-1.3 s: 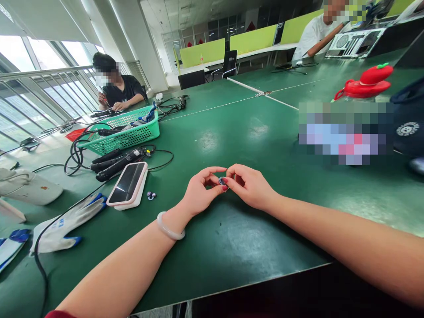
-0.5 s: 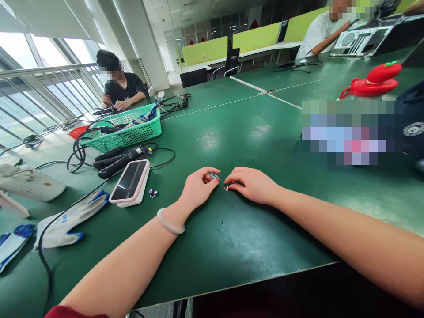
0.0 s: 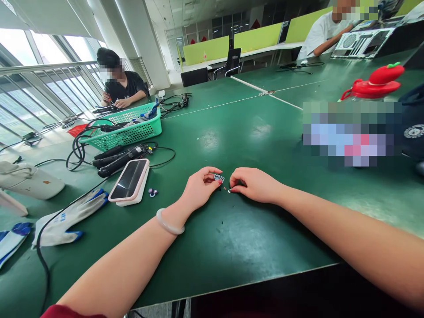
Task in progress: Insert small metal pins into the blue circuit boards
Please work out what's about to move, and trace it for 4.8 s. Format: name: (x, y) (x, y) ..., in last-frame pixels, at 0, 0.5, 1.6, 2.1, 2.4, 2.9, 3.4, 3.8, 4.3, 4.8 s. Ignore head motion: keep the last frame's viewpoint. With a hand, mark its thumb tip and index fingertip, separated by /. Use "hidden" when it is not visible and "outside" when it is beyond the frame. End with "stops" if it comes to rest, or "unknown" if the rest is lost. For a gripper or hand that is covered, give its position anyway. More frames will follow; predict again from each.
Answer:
small blue circuit board: (219, 178) (219, 180) (218, 177) (219, 180) (218, 179) (218, 180) (218, 179) (222, 185) stops
left hand: (222, 181)/(221, 173) (223, 184)/(219, 178) (223, 183)/(215, 178) (223, 185)/(216, 180) (222, 185)/(216, 180) (222, 185)/(216, 180) (221, 184)/(215, 179) (228, 192)/(219, 186) stops
right hand: (232, 189)/(234, 189) (233, 185)/(236, 187) (231, 181)/(230, 185) (227, 184)/(229, 189) (228, 187)/(228, 188) (225, 191)/(230, 191) (227, 188)/(230, 191) (229, 179)/(229, 183) (229, 182)/(227, 184) (226, 183)/(228, 185)

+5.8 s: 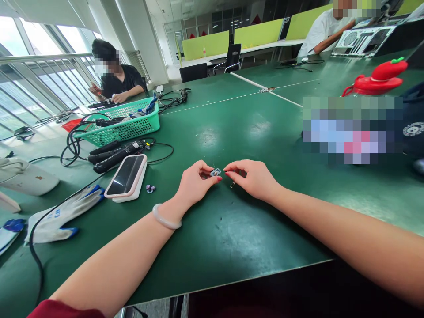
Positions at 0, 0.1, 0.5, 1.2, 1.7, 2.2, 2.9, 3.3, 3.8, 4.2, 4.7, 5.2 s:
small blue circuit board: (216, 172) (217, 173) (219, 177) (216, 173) (217, 173) (219, 174) (220, 175) (220, 177) (221, 180) stops
small metal pin: (231, 186) (231, 186) (231, 186) (231, 186) (231, 186) hidden hidden (233, 182) (225, 179) (224, 180) hidden hidden
left hand: (222, 178)/(211, 174) (223, 179)/(212, 175) (226, 183)/(215, 180) (224, 178)/(213, 175) (223, 176)/(212, 174) (224, 180)/(213, 175) (225, 180)/(213, 176) (226, 183)/(214, 178) (229, 188)/(217, 181) (229, 190)/(218, 182) (226, 184)/(218, 177) (224, 183)/(223, 176)
right hand: (228, 173)/(224, 174) (228, 174)/(224, 175) (228, 179)/(223, 178) (228, 178)/(218, 175) (235, 188)/(232, 185) (232, 178)/(232, 183) (228, 180)/(232, 183) (237, 178)/(238, 180) (229, 178)/(227, 182) (228, 178)/(226, 182) (227, 179)/(225, 170) (219, 186)/(226, 183)

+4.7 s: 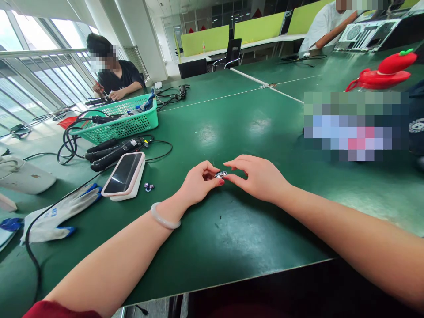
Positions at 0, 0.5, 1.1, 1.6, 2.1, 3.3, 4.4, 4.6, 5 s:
small blue circuit board: (221, 175) (220, 178) hidden hidden hidden (222, 180) (224, 188) (224, 189) (219, 184)
left hand: (226, 182)/(217, 175) (224, 181)/(223, 174) (202, 177)/(207, 173) (178, 172)/(187, 167) (179, 173)/(183, 167) (224, 182)/(230, 176) (228, 190)/(230, 181) (227, 191)/(229, 182) (223, 186)/(225, 179)
right hand: (227, 176)/(224, 167) (219, 184)/(226, 180) (231, 175)/(232, 178) (228, 189)/(225, 191) (228, 189)/(225, 192) (223, 194)/(224, 184) (220, 195)/(219, 194) (219, 194)/(219, 193) (222, 191)/(217, 190)

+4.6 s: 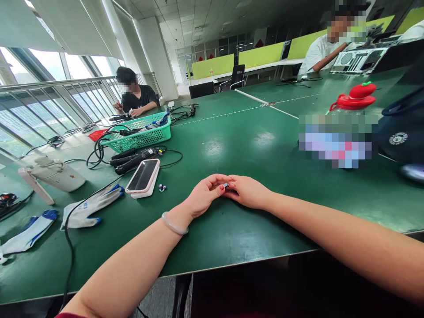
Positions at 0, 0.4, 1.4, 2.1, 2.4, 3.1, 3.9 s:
small blue circuit board: (225, 185) (221, 182) (219, 180) (222, 181) (222, 181) (221, 182) (223, 185)
left hand: (227, 186)/(230, 181) (225, 183)/(227, 179) (221, 183)/(223, 177) (224, 185)/(225, 178) (224, 186)/(225, 178) (223, 186)/(225, 178) (224, 190)/(224, 174)
right hand: (223, 194)/(222, 194) (225, 192)/(221, 191) (231, 181)/(225, 185) (233, 176)/(227, 180) (232, 177)/(228, 181) (230, 182)/(225, 183) (227, 187)/(226, 177)

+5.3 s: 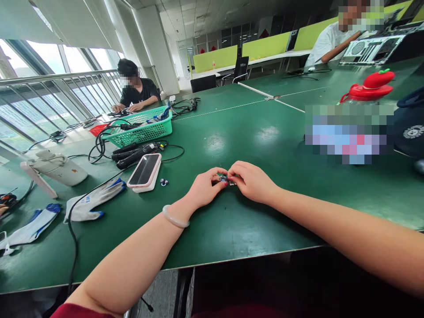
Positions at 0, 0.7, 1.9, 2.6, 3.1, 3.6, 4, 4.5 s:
left hand: (227, 183)/(228, 176) (223, 181)/(219, 175) (225, 186)/(221, 180) (226, 181)/(221, 175) (224, 179)/(218, 173) (229, 181)/(222, 176) stops

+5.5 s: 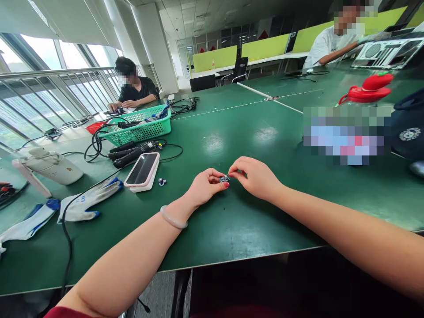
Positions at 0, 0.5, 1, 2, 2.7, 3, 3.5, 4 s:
small blue circuit board: (224, 179) (223, 178) (223, 179) hidden hidden (225, 171) (217, 173) (219, 172)
left hand: (231, 187)/(224, 179) (229, 183)/(223, 177) (228, 180)/(231, 172) unknown
right hand: (232, 172)/(231, 177) (230, 175)/(227, 176) (224, 183)/(227, 180) (233, 174)/(233, 174) (229, 182)/(228, 179) (228, 184)/(224, 179) (232, 178)/(230, 182) (235, 174)/(233, 175)

